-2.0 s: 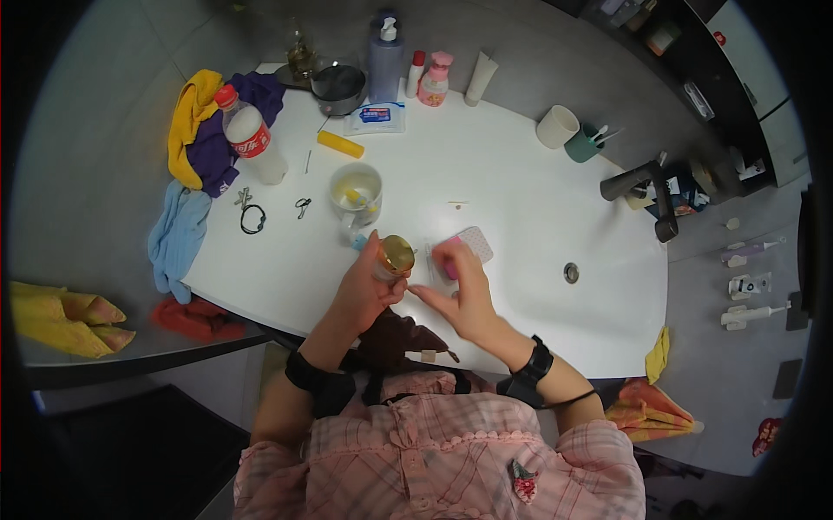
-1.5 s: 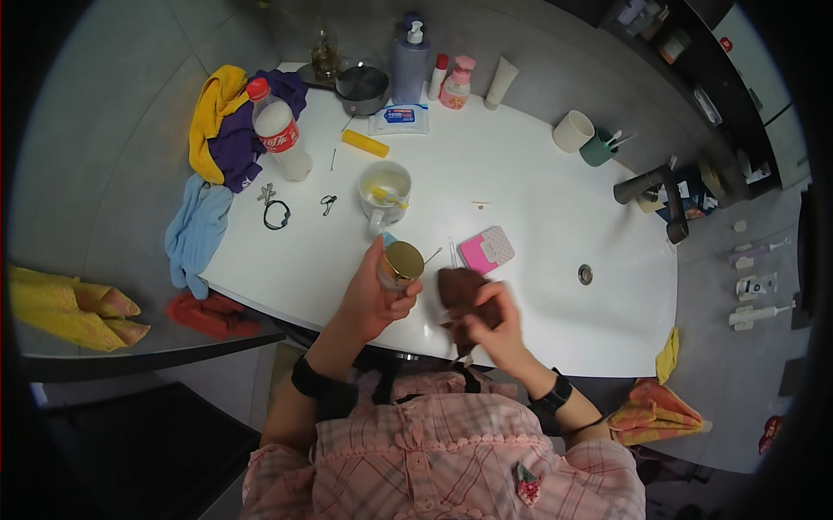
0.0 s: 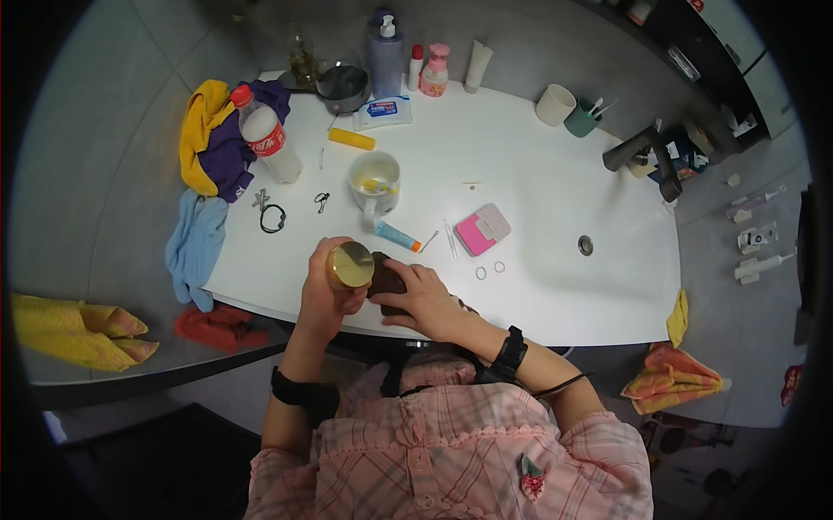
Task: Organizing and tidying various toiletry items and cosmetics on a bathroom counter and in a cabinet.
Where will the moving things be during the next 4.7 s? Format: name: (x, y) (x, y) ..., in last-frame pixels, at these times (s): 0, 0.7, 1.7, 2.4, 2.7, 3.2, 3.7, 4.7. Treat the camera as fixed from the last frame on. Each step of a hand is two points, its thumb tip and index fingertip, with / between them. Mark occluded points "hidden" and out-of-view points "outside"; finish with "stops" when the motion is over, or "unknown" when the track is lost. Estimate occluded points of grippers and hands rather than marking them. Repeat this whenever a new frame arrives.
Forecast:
glass jar with gold lid: (349, 266) (648, 37) (616, 6) stops
blue tube with orange cap: (397, 235) (389, 232) (496, 173) (636, 11) stops
pink and white flat box: (482, 230) (482, 230) (482, 230) (482, 230) (482, 230) (482, 230) (527, 182) (678, 53)
left hand: (321, 241)/(358, 256) (412, 259)/(418, 238) (479, 214)/(464, 192) (455, 243)/(457, 226) (445, 248)/(446, 234) (434, 253)/(434, 230) (425, 272)/(425, 249) (418, 271)/(419, 257)
right hand: (389, 314)/(382, 289) (630, 29)/(651, 36) (499, 195)/(490, 188) (627, 22)/(630, 19) (623, 24)/(638, 24) (491, 225)/(504, 184) (516, 204)/(534, 167) (666, 43)/(692, 58)

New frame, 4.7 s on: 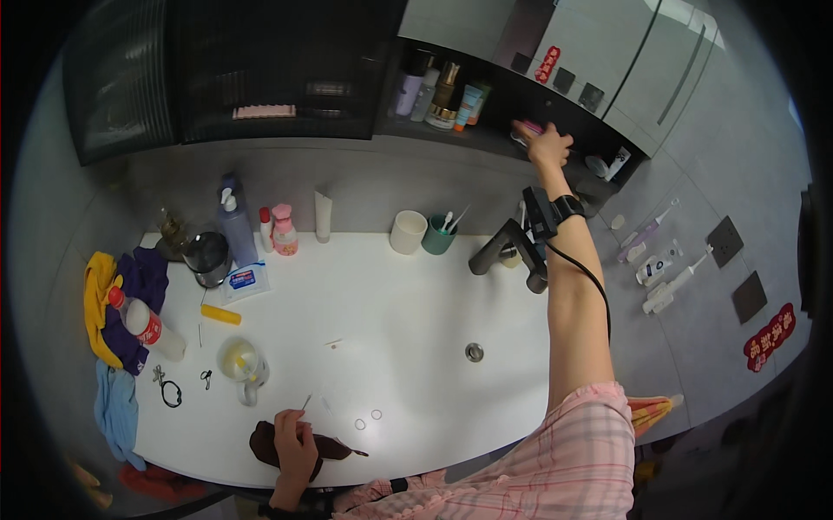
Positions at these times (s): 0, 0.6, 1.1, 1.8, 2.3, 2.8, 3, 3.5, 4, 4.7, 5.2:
brown cloth: (273, 445) (273, 445) (273, 445) (273, 445) (306, 452) (301, 458) (308, 456) (278, 453) stops
wooden toothpick: (335, 341) (335, 341) (335, 341) (335, 341) (335, 341) (331, 343) (330, 359) (331, 402) (333, 448) hidden hidden
pair of small elastic hair ties: (368, 419) (368, 419) (368, 419) (368, 419) (368, 419) (368, 419) (368, 419) (368, 419) (369, 416) (397, 375) hidden
left hand: (307, 428)/(304, 416) (305, 429)/(302, 418) (304, 425)/(304, 416) (301, 420)/(304, 415) (280, 435)/(280, 428) (281, 435)/(281, 429) (281, 435)/(282, 428) (310, 432)/(328, 434) (322, 436)/(339, 437) (316, 440)/(329, 435) (278, 452)/(288, 449)
right hand: (515, 124)/(548, 126) (501, 130)/(543, 112) (521, 142)/(551, 132) (400, 317)/(395, 310) (354, 340)/(350, 327) (342, 349)/(342, 343) (349, 365)/(348, 361) (384, 447)/(384, 443) (369, 422)/(381, 416) (399, 378)/(401, 378) (488, 139)/(498, 135)

